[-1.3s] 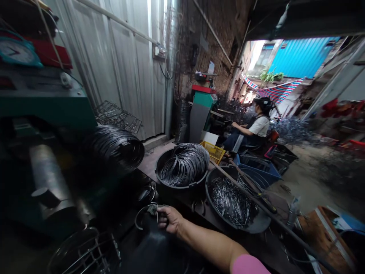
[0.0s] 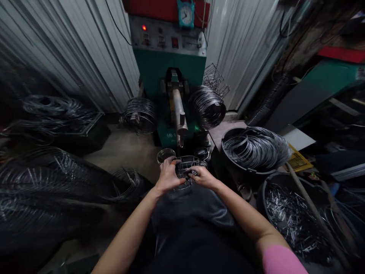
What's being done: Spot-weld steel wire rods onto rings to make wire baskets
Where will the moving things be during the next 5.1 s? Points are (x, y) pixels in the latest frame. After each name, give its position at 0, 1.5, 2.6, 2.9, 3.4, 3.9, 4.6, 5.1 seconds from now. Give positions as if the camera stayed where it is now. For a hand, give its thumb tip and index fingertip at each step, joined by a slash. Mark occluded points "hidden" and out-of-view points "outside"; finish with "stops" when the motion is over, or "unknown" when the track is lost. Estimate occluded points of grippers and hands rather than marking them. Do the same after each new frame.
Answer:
wire basket: (187, 170) (180, 161) (180, 155) (179, 157) (179, 161) (179, 166) (186, 168) (184, 167)
bunch of short steel rods: (193, 173) (187, 158) (200, 149) (205, 160) (213, 177) (211, 181) (195, 171) (192, 170)
left hand: (183, 178)/(181, 162) (180, 159)/(177, 146) unknown
right hand: (189, 175)/(184, 174) (184, 158)/(181, 158) (194, 151)/(194, 148) unknown

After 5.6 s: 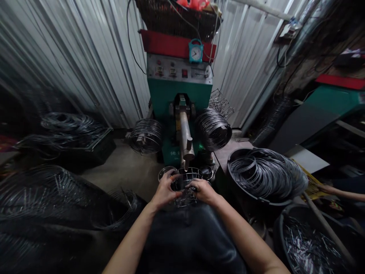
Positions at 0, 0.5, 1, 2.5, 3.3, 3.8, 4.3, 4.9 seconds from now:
wire basket: (185, 187) (185, 181) (185, 177) (191, 194) (192, 191) (193, 189) (186, 190) (184, 187)
bunch of short steel rods: (193, 188) (192, 180) (206, 191) (200, 198) hidden hidden (193, 195) (192, 184)
left hand: (181, 191)/(181, 176) (182, 183)/(182, 169) (182, 179)/(180, 165) (185, 206)/(180, 182) unknown
right hand: (191, 190)/(184, 189) (190, 182)/(185, 181) (200, 188)/(200, 186) (197, 206)/(192, 200) unknown

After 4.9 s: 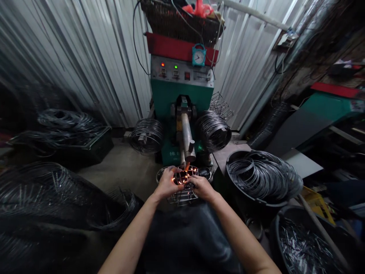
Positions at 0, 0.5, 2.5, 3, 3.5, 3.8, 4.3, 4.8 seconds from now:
wire basket: (184, 186) (183, 180) hidden (186, 196) (189, 197) (188, 201) (186, 199) (184, 187)
bunch of short steel rods: (192, 183) (193, 180) (217, 207) (197, 191) (198, 199) (200, 202) (193, 204) (191, 189)
right hand: (191, 187)/(184, 185) (189, 181)/(187, 176) (207, 215)/(207, 209) (192, 198)/(194, 193) (194, 200)/(190, 199) (195, 204)/(188, 204) (190, 206)/(185, 204) (188, 191)/(184, 189)

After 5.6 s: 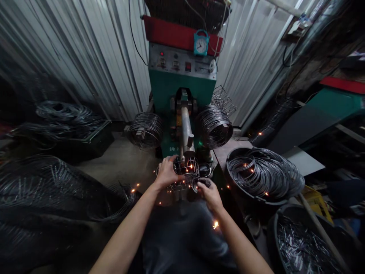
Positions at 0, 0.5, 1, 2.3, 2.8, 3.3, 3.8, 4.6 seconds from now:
wire basket: (185, 173) (182, 172) (180, 171) (184, 189) (185, 185) (183, 181) (183, 175) (180, 169)
bunch of short steel rods: (204, 184) (205, 202) (215, 206) (193, 195) (191, 192) (191, 181) (204, 184) (217, 203)
left hand: (183, 175)/(178, 156) (183, 170)/(177, 153) (177, 180)/(164, 162) (180, 198)/(178, 172) (179, 193)/(178, 169) (180, 184)/(177, 162) (182, 177)/(173, 158) (179, 173)/(165, 154)
right hand: (198, 183)/(198, 181) (202, 196)/(204, 195) (207, 204)/(207, 202) (187, 199)/(183, 196) (188, 194)/(183, 191) (187, 182)/(183, 181) (198, 182)/(199, 180) (216, 195)/(215, 194)

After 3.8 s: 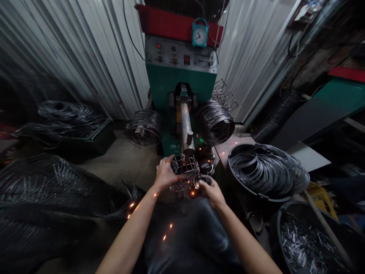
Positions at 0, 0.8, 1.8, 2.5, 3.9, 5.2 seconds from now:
wire basket: (184, 173) (181, 167) (187, 192) (187, 186) (184, 170) (179, 170)
bunch of short steel rods: (205, 181) (218, 200) (196, 191) (193, 193) (206, 198) (215, 211)
left hand: (183, 175)/(174, 155) (179, 170)/(166, 152) (183, 203)/(180, 177) (181, 193)/(179, 170) (183, 171)/(175, 153) (167, 157)/(161, 151)
right hand: (199, 180)/(200, 178) (217, 192)/(217, 191) (194, 198)/(192, 194) (192, 197)/(184, 191) (202, 190)/(204, 190) (218, 213)/(212, 205)

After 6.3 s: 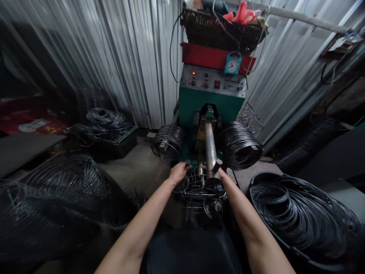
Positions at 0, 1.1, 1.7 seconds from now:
wire basket: (194, 189) (186, 212) (183, 230)
bunch of short steel rods: hidden (210, 209) (218, 233)
left hand: (189, 167)/(189, 168) (107, 215)/(112, 214) (135, 219)/(137, 216)

